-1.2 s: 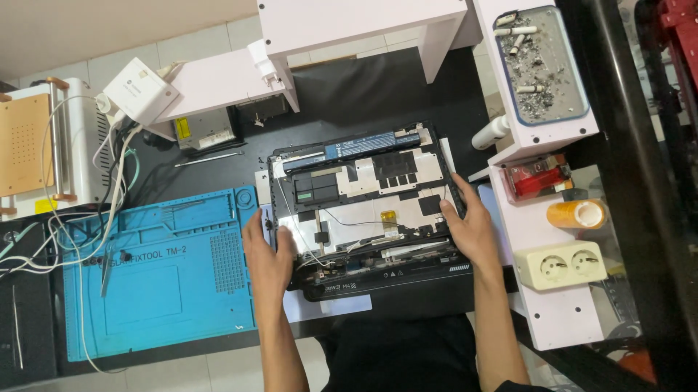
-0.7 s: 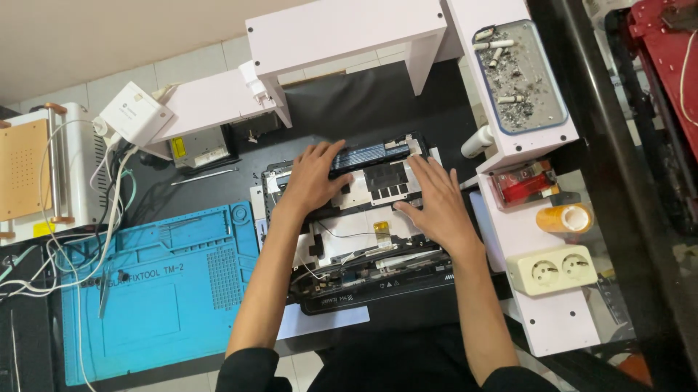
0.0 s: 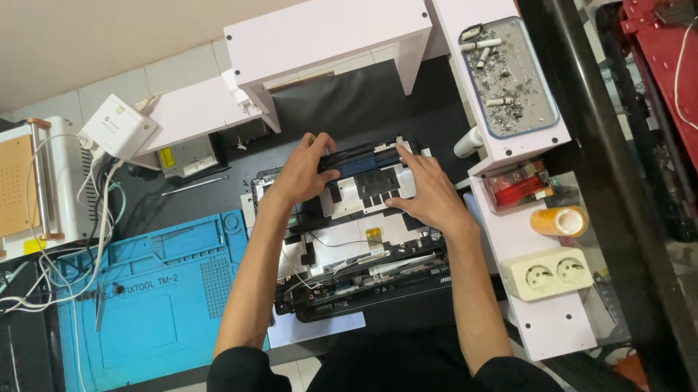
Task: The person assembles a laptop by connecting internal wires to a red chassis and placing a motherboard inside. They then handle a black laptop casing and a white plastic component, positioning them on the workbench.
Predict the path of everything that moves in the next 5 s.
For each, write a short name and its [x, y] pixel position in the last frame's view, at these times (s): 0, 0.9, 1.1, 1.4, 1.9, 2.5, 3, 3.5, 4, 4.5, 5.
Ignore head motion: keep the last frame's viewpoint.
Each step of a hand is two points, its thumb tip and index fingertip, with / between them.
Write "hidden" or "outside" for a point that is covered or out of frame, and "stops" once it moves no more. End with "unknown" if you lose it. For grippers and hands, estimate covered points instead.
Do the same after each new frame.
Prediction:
black and blue laptop battery: [351, 161] [345, 83] [345, 80] [342, 78] [345, 82] [348, 58] stops
black and silver laptop cover panel: [354, 194] [354, 194] [354, 194] [354, 194] [354, 194] [349, 189] [338, 93] [341, 88] [344, 109] [345, 91] [345, 99]
left hand: [336, 176]/[330, 150] [340, 90]/[338, 70] [344, 82]/[338, 64] [349, 103]/[339, 57] [346, 104]/[339, 76] [342, 169]/[345, 164] [327, 86]/[335, 72] [334, 78]/[338, 65] [337, 96]/[352, 84] [332, 89]/[338, 68] [336, 75]/[335, 67]
right hand: [389, 209]/[399, 144] [386, 209]/[394, 151] [385, 214]/[394, 151] [385, 215]/[389, 152] [385, 213]/[385, 163] [387, 193]/[396, 150] [386, 211]/[387, 178] stops

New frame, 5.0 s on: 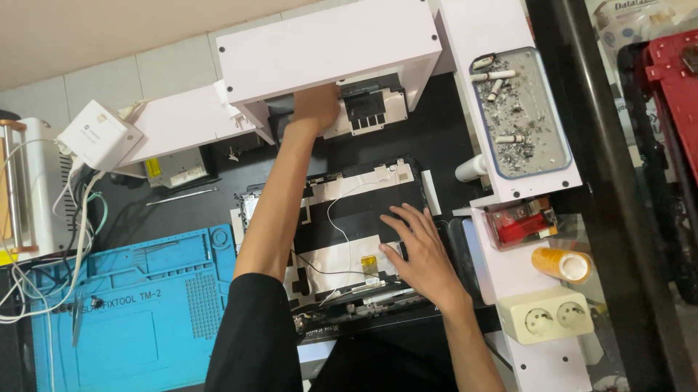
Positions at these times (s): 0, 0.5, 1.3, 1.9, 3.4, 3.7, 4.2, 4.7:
black and blue laptop battery: [351, 88] [351, 88] [348, 96] [348, 96] [347, 117] [346, 106] [340, 108] [340, 108]
black and silver laptop cover panel: [342, 115] [345, 131] [346, 128] [346, 128] [349, 129] [348, 118] [342, 122] [342, 122]
black laptop casing with foil lining: [345, 231] [345, 231] [345, 231] [345, 231] [345, 231] [345, 231] [345, 231] [321, 268]
left hand: [333, 93]/[333, 83] [337, 160]/[339, 134] [341, 113]/[334, 88] [338, 107]/[336, 87] [349, 145]/[346, 100] [345, 130]/[345, 87] [321, 168]/[321, 142] [259, 284]/[245, 267]
right hand: [383, 247]/[383, 217] [384, 249]/[384, 219] [384, 248]/[386, 217] [385, 249]/[387, 218] [385, 249]/[386, 219] [384, 248]/[386, 219] [388, 247]/[391, 215] [410, 232]/[427, 201]

